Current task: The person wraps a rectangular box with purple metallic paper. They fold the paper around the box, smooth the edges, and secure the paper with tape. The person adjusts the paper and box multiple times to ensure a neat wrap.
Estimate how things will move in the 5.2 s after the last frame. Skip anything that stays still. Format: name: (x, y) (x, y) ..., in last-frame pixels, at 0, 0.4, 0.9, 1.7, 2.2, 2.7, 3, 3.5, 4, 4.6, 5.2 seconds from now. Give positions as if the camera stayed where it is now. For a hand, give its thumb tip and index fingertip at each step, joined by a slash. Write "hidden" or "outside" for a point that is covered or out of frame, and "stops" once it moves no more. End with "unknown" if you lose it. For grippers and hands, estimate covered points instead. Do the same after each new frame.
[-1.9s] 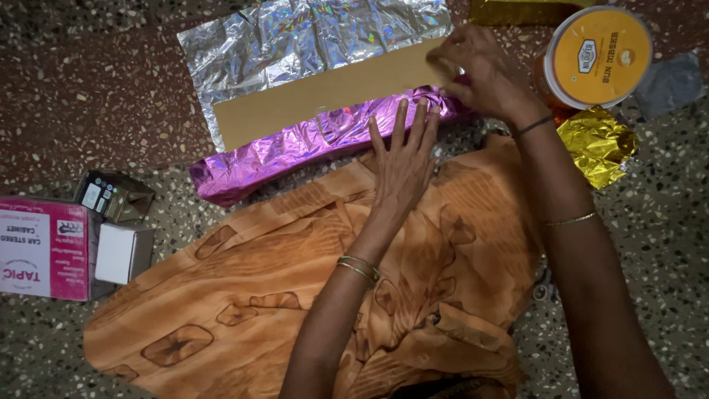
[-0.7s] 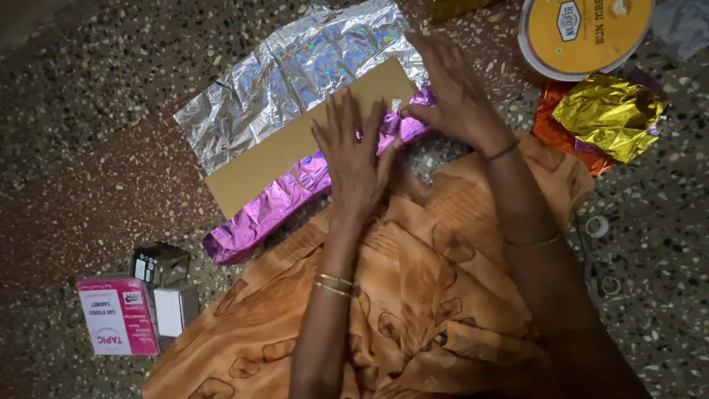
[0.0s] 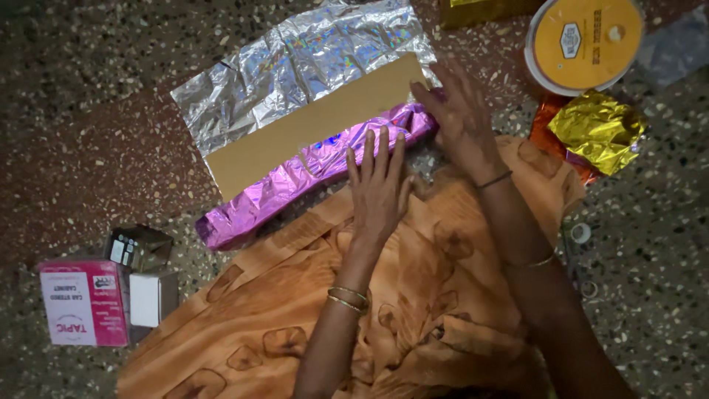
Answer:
purple metallic wrapping paper with silver back: (321, 158) (329, 151) (333, 148) (332, 150) (330, 149) (334, 150) (331, 154) (331, 148) (333, 146) (330, 150) (339, 146)
round plastic tub with yellow lid: (585, 40) (585, 40) (585, 40) (585, 40) (585, 40) (585, 40) (585, 40) (585, 40) (585, 40) (585, 40) (593, 23)
left hand: (412, 178)/(398, 133) (408, 174)/(399, 131) (404, 173)/(397, 131) (399, 175)/(396, 132) (394, 165)/(377, 127) (386, 159)/(364, 123) (370, 166)/(348, 135) (351, 177)/(326, 145) (352, 175)/(332, 146) stops
right hand: (442, 116)/(414, 84) (442, 124)/(412, 94) (466, 119)/(446, 111) (452, 111)/(436, 99) (439, 114)/(432, 89) (388, 169)/(394, 113) (398, 165)/(405, 108) (507, 73)/(525, 48) (614, 49)/(640, 28) (637, 59)/(639, 53) (637, 57)/(637, 57)

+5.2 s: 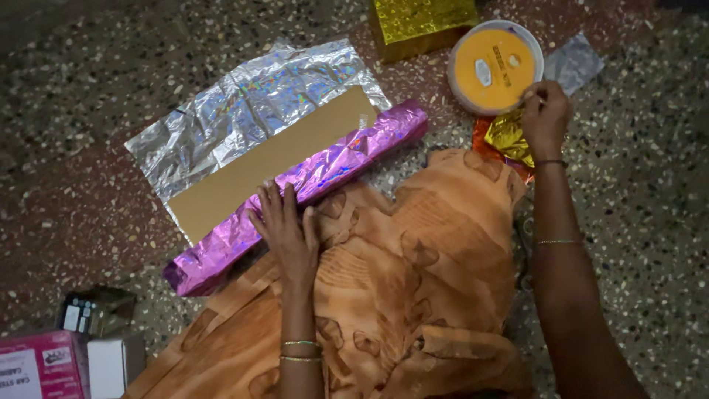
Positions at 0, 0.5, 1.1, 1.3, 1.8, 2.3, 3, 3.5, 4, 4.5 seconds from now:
purple metallic wrapping paper with silver back: (297, 186) (299, 180) (292, 203) (292, 203) (292, 203) (292, 203) (335, 160) (344, 162) (344, 162) (361, 155)
round plastic tub with yellow lid: (495, 68) (495, 70) (494, 70) (491, 89) (488, 110) (483, 94) (489, 105) stops
left hand: (309, 207)/(287, 183) (309, 204)/(284, 179) (472, 140)/(451, 107) (469, 114)/(433, 96) (471, 99)/(443, 81) (471, 75)/(448, 70) (248, 284)/(233, 258) (226, 286)/(189, 249) (195, 250)/(191, 244) (202, 240)/(202, 237)
right hand: (532, 92)/(532, 92) (484, 107)/(486, 103) (547, 34)/(548, 27) (536, 48)/(536, 42) (540, 71)/(540, 68) (537, 54)/(536, 51) (476, 137)/(476, 132) (429, 110)/(427, 107) (431, 108)/(431, 101) (355, 184)/(347, 177)

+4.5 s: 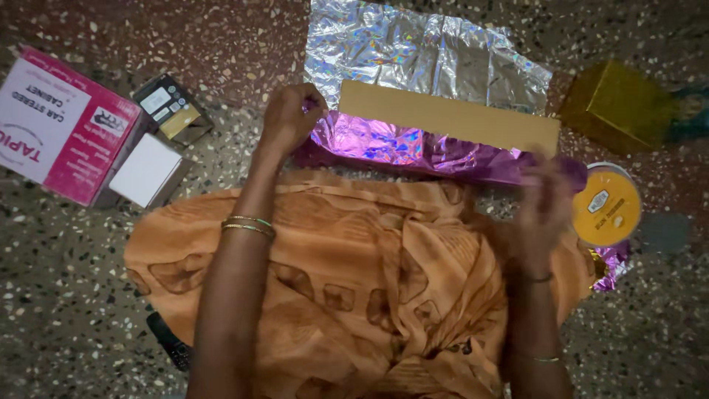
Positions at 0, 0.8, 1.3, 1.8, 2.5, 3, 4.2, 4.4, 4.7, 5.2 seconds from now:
purple metallic wrapping paper with silver back: (439, 153) (442, 150) (446, 149) (450, 143) stops
left hand: (322, 111)/(322, 108) (369, 175)/(380, 155) (398, 187)/(398, 138) (397, 177)/(401, 135) (400, 181)/(403, 128) (398, 174)/(401, 132) (399, 173)/(402, 128) (397, 172)/(401, 126) (398, 175)/(402, 130) (402, 186)/(404, 131)
right hand: (529, 180)/(530, 170) (396, 181)/(392, 176) (431, 151)/(429, 144) (421, 129)/(417, 123) (415, 124)/(411, 119) (414, 124)/(411, 119) (416, 125)/(415, 117) (416, 126)/(416, 116) (416, 126)/(416, 116) (422, 104)/(431, 89)

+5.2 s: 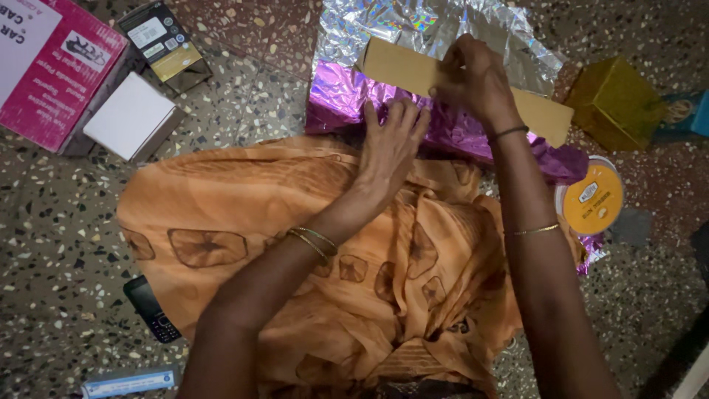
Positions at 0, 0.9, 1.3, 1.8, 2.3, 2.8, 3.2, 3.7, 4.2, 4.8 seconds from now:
purple metallic wrapping paper with silver back: (445, 125) (460, 134) (476, 144) (472, 137) (443, 98) (443, 97) (453, 111) (470, 108) (471, 107) (453, 105)
small piece of clear tape: (432, 94) (414, 101) (414, 101) hidden hidden hidden hidden hidden hidden hidden
left hand: (409, 162)/(421, 103) (395, 145)/(420, 111) (415, 146)/(426, 111) (450, 145)/(458, 113) (443, 137)/(450, 110) (431, 133)/(449, 105) (437, 135)/(446, 107) (437, 95)/(465, 67) (415, 97)/(431, 84) (479, 167)/(503, 127)
right hand: (441, 77)/(454, 62) (485, 184)/(533, 152) (499, 186)/(545, 158) (571, 129)/(601, 107) (496, 35)/(501, 18) (540, 39)/(548, 32) (552, 118)/(547, 98) (532, 147)/(538, 133) (528, 155)/(536, 140) (522, 153)/(525, 137)

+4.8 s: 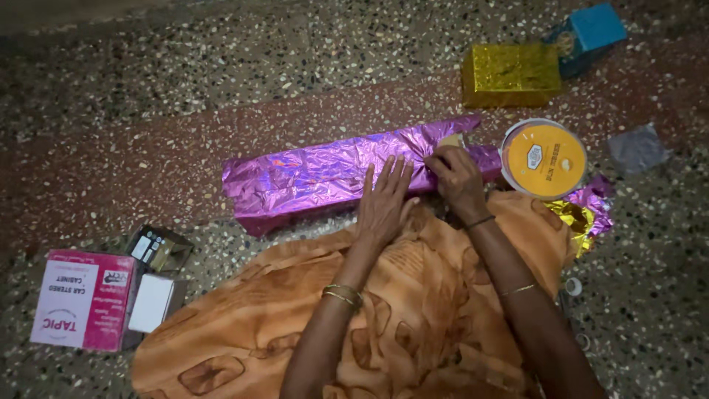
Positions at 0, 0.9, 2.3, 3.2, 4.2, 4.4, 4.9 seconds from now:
left hand: (418, 200)/(410, 161) (415, 197)/(410, 165) (381, 181)/(351, 150) (370, 211)/(357, 174) (418, 210)/(403, 174) (421, 208)/(405, 172) (400, 193)/(391, 166)
right hand: (440, 168)/(428, 158) (452, 175)/(433, 162) (414, 193)/(420, 160) (417, 192)/(418, 164) (424, 193)/(417, 164) (427, 196)/(415, 169) (428, 197)/(416, 174)

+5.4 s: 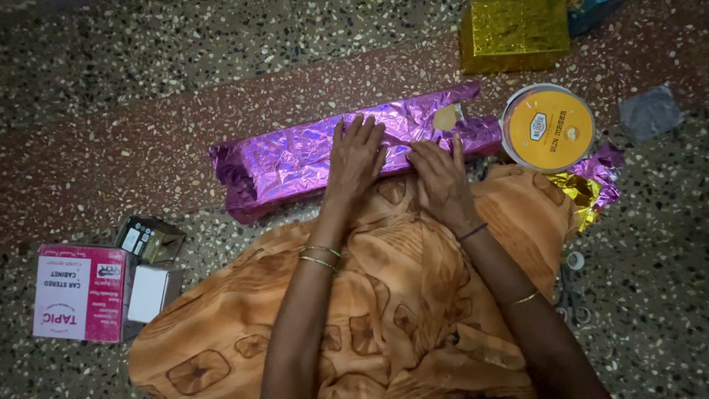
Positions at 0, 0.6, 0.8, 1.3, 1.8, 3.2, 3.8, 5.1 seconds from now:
left hand: (381, 147)/(380, 125) (378, 134)/(380, 126) (377, 137)/(378, 125) (381, 137)/(386, 116) (383, 142)/(385, 124) (396, 138)/(397, 124) (404, 155)/(408, 141) (403, 159)/(415, 136)
right hand: (423, 175)/(411, 153) (396, 196)/(392, 162) (391, 186)/(392, 154) (397, 182)/(390, 156) (397, 181)/(389, 156) (406, 181)/(409, 145) (435, 164)/(437, 139) (460, 164)/(468, 126)

